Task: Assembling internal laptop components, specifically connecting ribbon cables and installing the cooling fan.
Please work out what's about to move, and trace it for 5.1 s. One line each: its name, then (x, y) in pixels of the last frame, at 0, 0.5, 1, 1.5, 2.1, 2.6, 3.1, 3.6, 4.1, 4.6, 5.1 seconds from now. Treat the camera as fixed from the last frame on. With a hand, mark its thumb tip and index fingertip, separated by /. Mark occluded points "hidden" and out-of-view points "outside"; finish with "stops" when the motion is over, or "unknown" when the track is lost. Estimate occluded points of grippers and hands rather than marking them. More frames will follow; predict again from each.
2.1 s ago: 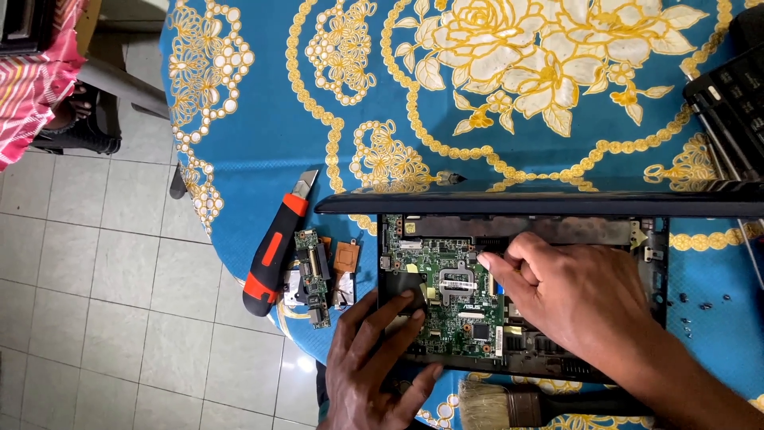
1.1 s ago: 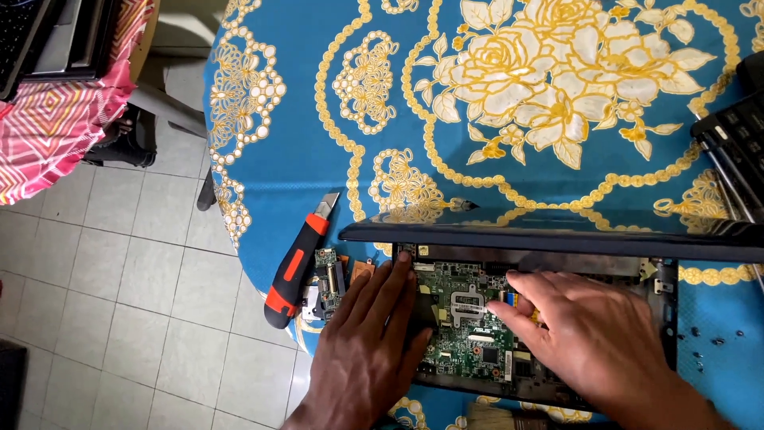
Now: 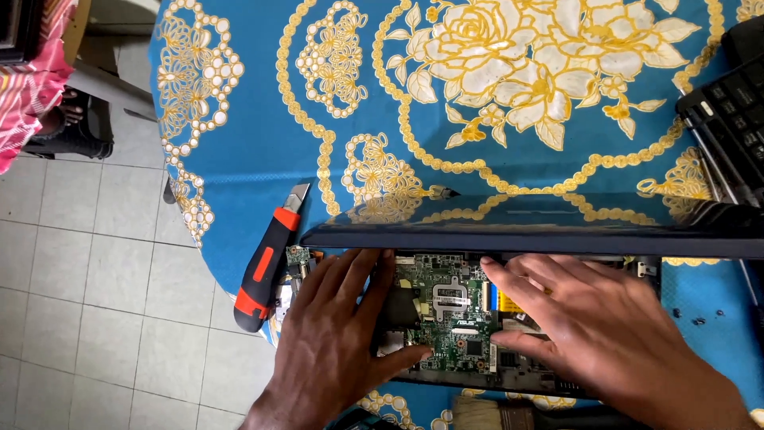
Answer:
left hand: (433, 351)/(391, 257) (433, 352)/(391, 265) (424, 349)/(392, 256) (428, 360)/(392, 255) (403, 361)/(392, 259) (404, 357)/(393, 258) (394, 348)/(392, 260) (396, 350)/(392, 255) (396, 349)/(392, 257) (402, 351)/(399, 254) (409, 352)/(404, 254)
right hand: (494, 340)/(487, 265) (493, 340)/(484, 271) (490, 356)/(481, 268) (491, 362)/(480, 280) (491, 362)/(481, 285) (488, 362)/(480, 284) (492, 362)/(480, 285) (495, 363)/(481, 283) (491, 361)/(476, 283) (488, 368)/(477, 287) (495, 364)/(481, 283)

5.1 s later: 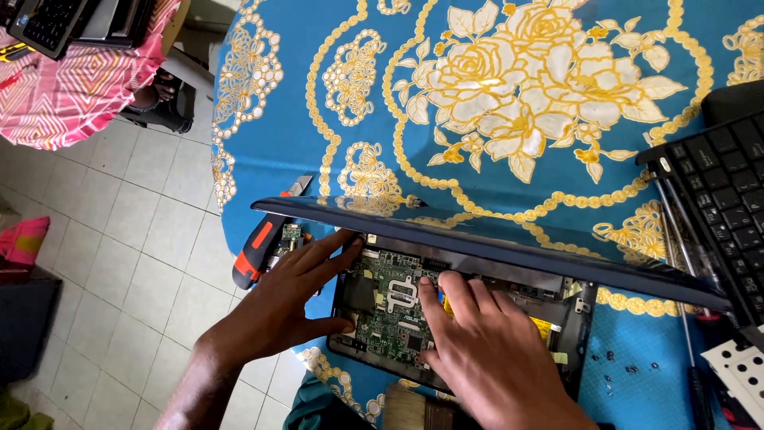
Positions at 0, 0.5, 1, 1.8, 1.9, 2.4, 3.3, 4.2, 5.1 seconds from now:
cooling fan with copper heatsink: (318, 252) (318, 252) (318, 252) (249, 335) (255, 333) (312, 345) (302, 359) (340, 275) (342, 260)
green laptop motherboard: (396, 306) (379, 306) stops
opened black laptop: (461, 311) (466, 294) stops
left hand: (353, 328)/(363, 243) (251, 329)/(239, 294) (261, 329)/(245, 300) (259, 336)/(235, 295) (261, 335)/(242, 294) (283, 370)/(286, 333) (315, 371)/(317, 337) (311, 307)/(309, 302) (314, 299)/(306, 283)
right hand: (431, 361)/(429, 284) (430, 346)/(425, 274) (286, 317)/(286, 296) (220, 310)/(199, 300) (236, 320)/(214, 308) (298, 358)/(302, 348) (274, 363)/(271, 366) (339, 301)/(353, 298) (347, 294)/(348, 291)

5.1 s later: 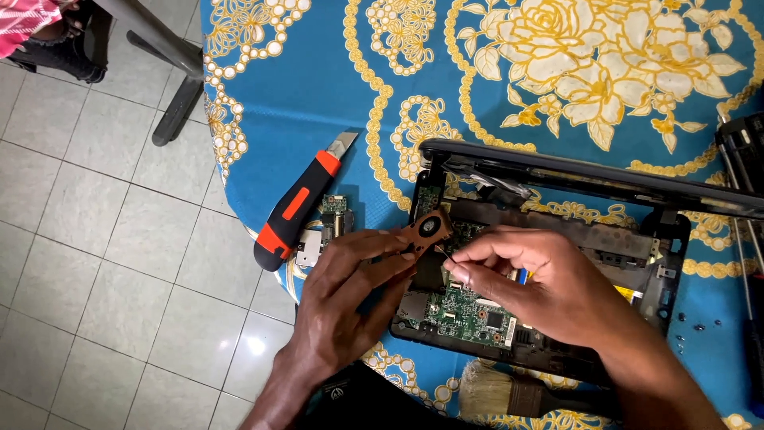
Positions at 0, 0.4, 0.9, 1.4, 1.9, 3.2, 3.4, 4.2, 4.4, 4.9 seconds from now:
cooling fan with copper heatsink: (420, 235) (418, 252) (503, 242) (531, 264) (524, 254) (510, 259) (498, 259) (462, 277) (455, 287) (426, 240)
left hand: (407, 281)/(408, 262) (384, 277)/(385, 252) (387, 272)/(386, 247) (400, 282)/(401, 244) (388, 298)/(392, 259) (396, 302)/(392, 263) (393, 307)/(390, 269) (418, 294)/(449, 248) (400, 287)/(433, 249) (368, 273)/(380, 244)
right hand: (456, 274)/(443, 271) (466, 271)/(456, 266) (557, 249)/(545, 244) (568, 262)/(587, 286) (567, 247)/(576, 271) (560, 231)/(544, 237) (542, 234)/(526, 233) (550, 282)/(529, 280) (527, 300)/(513, 300) (519, 281)/(505, 271)

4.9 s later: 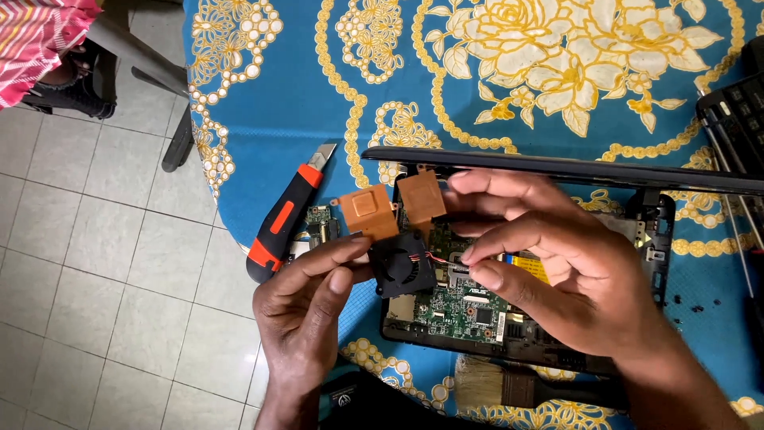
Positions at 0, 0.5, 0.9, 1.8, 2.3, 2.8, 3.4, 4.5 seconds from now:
cooling fan with copper heatsink: (394, 239) (387, 239) (381, 250) (381, 240) (398, 242) (417, 243) (425, 245) (433, 300)
left hand: (344, 275)/(356, 247) (335, 279)/(345, 252) (352, 288)/(343, 268) (373, 279)/(318, 216) (398, 281)/(357, 241) (366, 286)/(368, 251) (378, 283)/(382, 254) (397, 317)/(408, 276)
right hand: (482, 271)/(468, 263) (476, 268)/(463, 248) (473, 267)/(452, 260) (459, 254)/(448, 262) (446, 261)/(439, 246) (463, 244)/(451, 232) (470, 249)/(462, 221) (487, 264)/(464, 257)

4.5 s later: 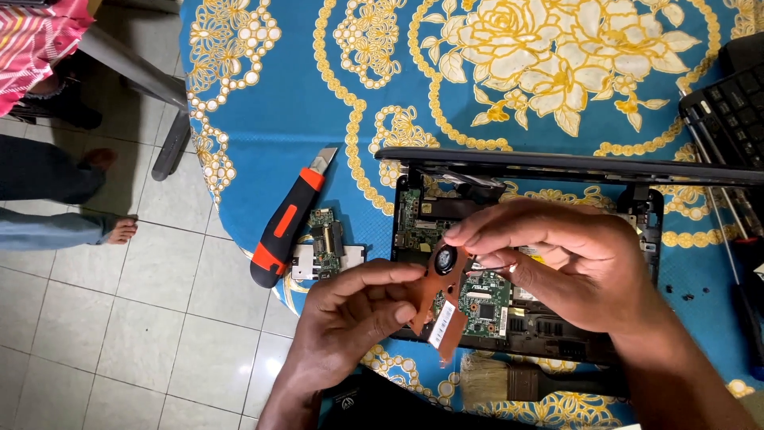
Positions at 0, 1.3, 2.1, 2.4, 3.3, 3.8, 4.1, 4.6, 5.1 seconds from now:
cooling fan with copper heatsink: (442, 293) (368, 265) (364, 256) (371, 258) (368, 251) (352, 244) stops
green laptop motherboard: (474, 290) (474, 290) (442, 276) (443, 270) (451, 270) stops
left hand: (406, 311)/(415, 271) (356, 305)/(357, 289) (360, 303)/(345, 273) (367, 307)/(366, 274) (397, 332)/(362, 264) (400, 329)/(345, 257) (401, 331)/(344, 258) (401, 329)/(348, 254) (401, 340)/(345, 259)
right hand: (493, 256)/(472, 250) (461, 346)/(437, 290) (439, 342)/(399, 313) (437, 341)/(409, 320) (443, 351)/(420, 324) (440, 341)/(413, 317) (442, 329)/(401, 311) (445, 337)/(403, 316) (448, 349)/(406, 330)

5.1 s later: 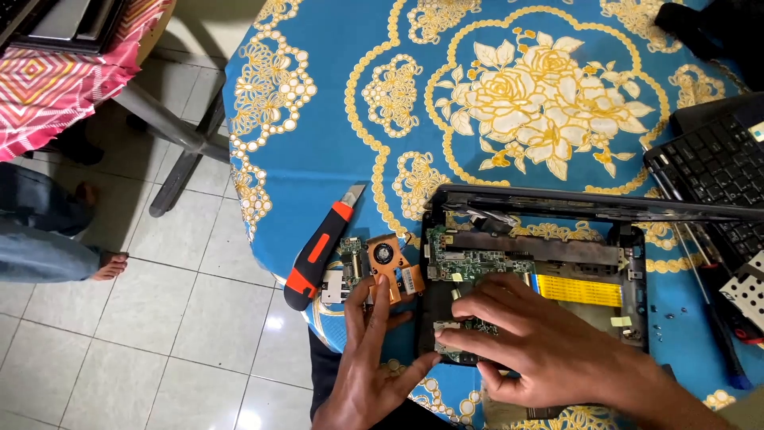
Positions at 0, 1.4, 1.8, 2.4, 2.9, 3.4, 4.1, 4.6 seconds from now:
cooling fan with copper heatsink: (393, 268) (402, 290) (396, 333) (439, 326) (452, 323) (453, 309) (476, 279) (480, 272)
green laptop motherboard: (480, 284) (530, 235) stops
left hand: (433, 354)/(383, 279) (392, 320)/(360, 292) (409, 342)/(405, 319) (452, 335)/(455, 320) (459, 317)/(448, 299) (482, 303)/(471, 289) (476, 243)/(468, 228) (481, 238)/(480, 227)
right hand: (478, 359)/(443, 340) (574, 241)/(557, 208) (586, 255)/(573, 218) (565, 245)/(551, 230) (554, 236)/(537, 217) (557, 239)/(535, 223) (548, 234)/(547, 211) (546, 236)/(545, 215)

